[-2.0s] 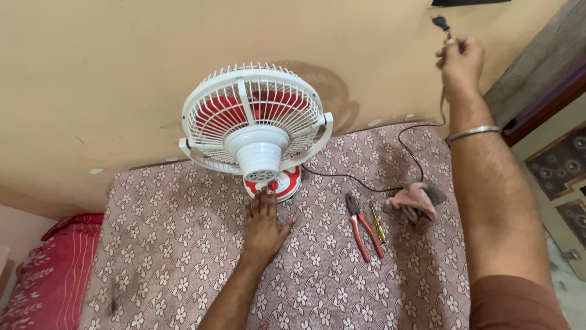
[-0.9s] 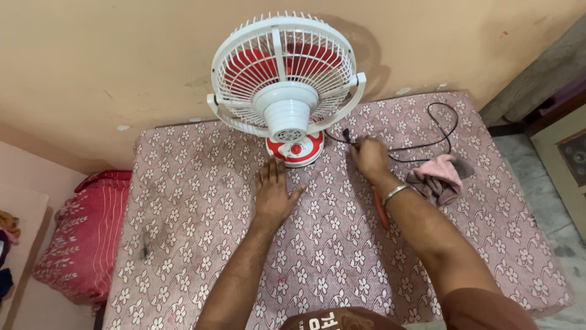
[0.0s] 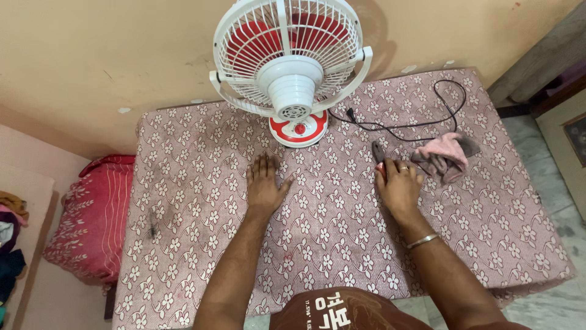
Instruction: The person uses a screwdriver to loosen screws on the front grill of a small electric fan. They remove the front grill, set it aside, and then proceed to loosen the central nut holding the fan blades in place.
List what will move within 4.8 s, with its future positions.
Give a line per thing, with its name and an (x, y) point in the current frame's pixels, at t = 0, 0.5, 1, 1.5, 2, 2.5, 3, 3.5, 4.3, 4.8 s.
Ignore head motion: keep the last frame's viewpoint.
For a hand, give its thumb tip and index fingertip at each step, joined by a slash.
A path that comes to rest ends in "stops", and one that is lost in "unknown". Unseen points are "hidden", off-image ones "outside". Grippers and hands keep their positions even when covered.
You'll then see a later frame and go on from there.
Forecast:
white and red table fan: (289, 67) (289, 67) (289, 67) (289, 67) (285, 69) (285, 73) (287, 83) (290, 110) (292, 130) (294, 144)
red-handled pliers: (381, 166) (392, 154) (385, 156) (367, 162) stops
left hand: (293, 176)/(270, 154) (291, 177)/(269, 157) (279, 155)/(247, 138) (241, 79)/(199, 60) (246, 81)/(209, 63) (244, 85)/(207, 67) (232, 109)/(199, 89) (233, 133)/(204, 109) (191, 131)/(188, 111) (206, 136)/(237, 121)
right hand: (377, 173)/(388, 160) (390, 159)/(400, 148) (371, 120)/(391, 99) (359, 48)/(369, 29) (352, 54)/(360, 38) (352, 59)/(359, 42) (359, 85)/(368, 61) (365, 115)/(374, 90) (395, 115)/(382, 93) (390, 108)/(350, 114)

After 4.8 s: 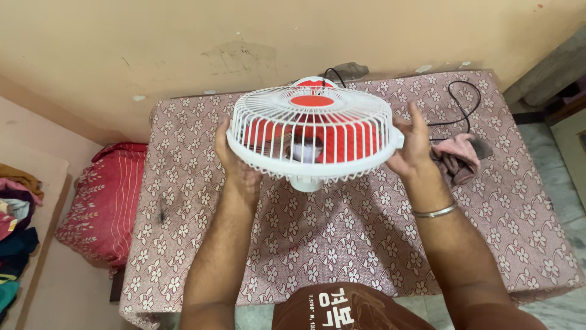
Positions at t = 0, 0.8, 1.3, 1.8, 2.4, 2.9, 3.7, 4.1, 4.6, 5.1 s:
white and red table fan: (312, 133) (324, 142) (329, 153) (330, 152) (330, 151) (328, 151) (318, 147) stops
left hand: (225, 120)/(256, 107) (255, 140)/(270, 138) (264, 143)/(276, 140) (254, 140)/(276, 137) (259, 158)/(277, 155) (254, 129)/(276, 129) (249, 126)/(262, 118) (247, 116)/(262, 115) (256, 164)/(255, 163) (255, 155)/(255, 150)
right hand: (412, 103)/(369, 107) (402, 135)/(411, 111) (400, 156)/(413, 135) (421, 140)/(409, 130) (393, 128)/(384, 116) (399, 150)/(399, 137) (390, 170)/(391, 164) (385, 195)/(392, 177) (411, 188)/(425, 173) (423, 186)/(436, 170)

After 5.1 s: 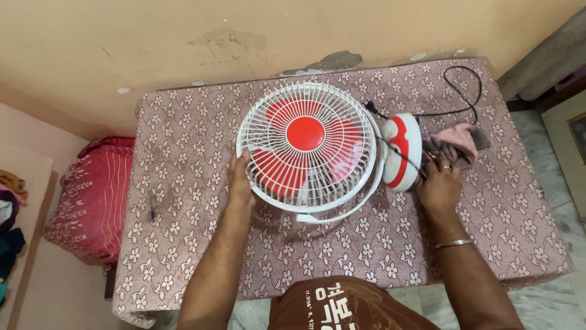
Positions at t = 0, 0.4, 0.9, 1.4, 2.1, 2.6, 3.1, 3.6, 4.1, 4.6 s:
white and red table fan: (309, 141) (307, 143) (307, 143) (311, 144) (306, 144) (300, 147) (299, 148) (295, 148) (284, 149) (288, 150)
yellow screwdriver: (422, 158) (421, 155) (427, 159) (472, 141) (371, 61) (355, 95) (383, 93) (375, 89) (369, 85) (360, 87)
left hand: (246, 150)/(245, 145) (248, 116)/(264, 121) (253, 105)/(264, 109) (247, 108)/(237, 100) (321, 135)/(302, 93) (312, 134)/(308, 90) (314, 133)/(307, 85) (310, 122)/(293, 76) (295, 125)/(279, 76) (301, 126)/(286, 78)
right hand: (416, 176)/(428, 160) (415, 182)/(426, 169) (432, 171)/(437, 161) (467, 145)/(471, 136) (363, 65)/(360, 63) (339, 108)/(356, 110) (384, 75)/(375, 85) (388, 73)/(380, 80) (378, 70)/(371, 78) (354, 81)/(358, 84)

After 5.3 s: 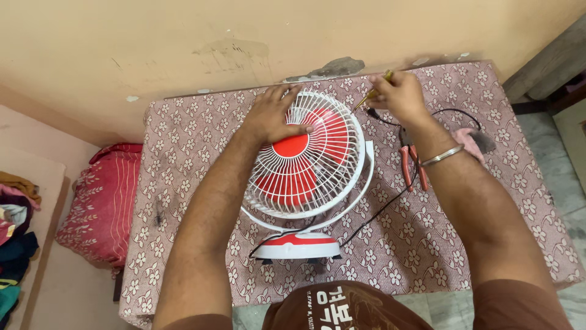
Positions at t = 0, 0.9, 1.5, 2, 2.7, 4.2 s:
white and red table fan: (299, 154) (301, 152) (280, 144) (286, 146) (296, 146) (320, 128)
yellow screwdriver: (374, 91) (378, 100) (384, 98) (385, 98) (391, 108) (405, 98)
left hand: (313, 131)/(297, 85) (325, 150)/(295, 108) (280, 136)/(281, 100) (290, 144)/(292, 102) (302, 158)/(317, 109) (328, 137)/(316, 96)
right hand: (375, 78)/(374, 86) (374, 98)/(371, 100) (391, 85)/(384, 91) (380, 100)/(382, 93) (386, 114)/(384, 113) (404, 104)/(392, 99)

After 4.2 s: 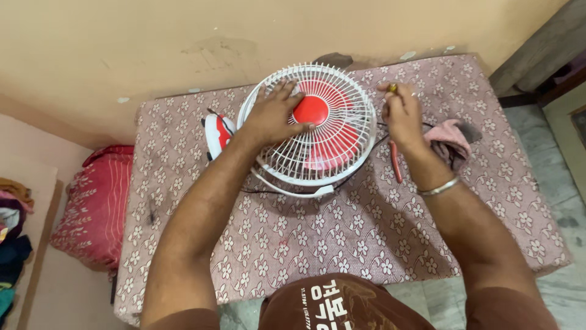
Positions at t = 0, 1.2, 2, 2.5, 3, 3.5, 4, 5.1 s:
white and red table fan: (309, 122) (304, 107) stops
yellow screwdriver: (392, 90) (389, 101) (355, 133) (352, 138) (350, 150) (366, 135) (360, 134) (362, 140)
left hand: (316, 130)/(304, 90) (278, 129)/(252, 96) (313, 163)/(305, 128) (312, 163)/(304, 129) (311, 165)/(307, 131) (290, 159)/(285, 127) (292, 160)/(281, 128) (327, 184)/(321, 174)
right hand: (391, 96)/(379, 91) (380, 101)/(386, 102) (351, 133)/(351, 128) (348, 140)/(348, 134) (340, 154)/(341, 146) (365, 134)/(362, 124) (359, 137)/(355, 119) (362, 143)/(361, 126)

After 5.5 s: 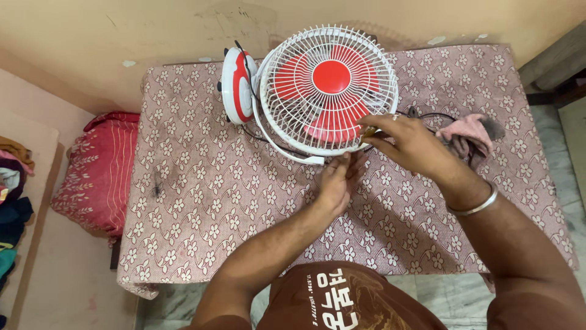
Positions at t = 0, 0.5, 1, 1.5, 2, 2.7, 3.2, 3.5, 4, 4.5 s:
yellow screwdriver: (368, 133) (357, 128) (373, 120) (373, 127) (365, 140) (352, 139) (349, 159) (347, 163) (367, 148) (370, 129)
left hand: (347, 154)/(357, 153) (344, 153)/(354, 153) (341, 150)/(353, 154) (328, 149)/(337, 156) (333, 155)/(338, 157) stops
right hand: (369, 142)/(361, 120) (357, 136)/(352, 111) (372, 123)/(377, 100) (372, 130)/(379, 110) (363, 141)/(371, 123) (350, 143)/(356, 124) (348, 168)/(351, 165) (346, 176)/(348, 174) (368, 150)/(368, 142) (371, 129)/(374, 109)

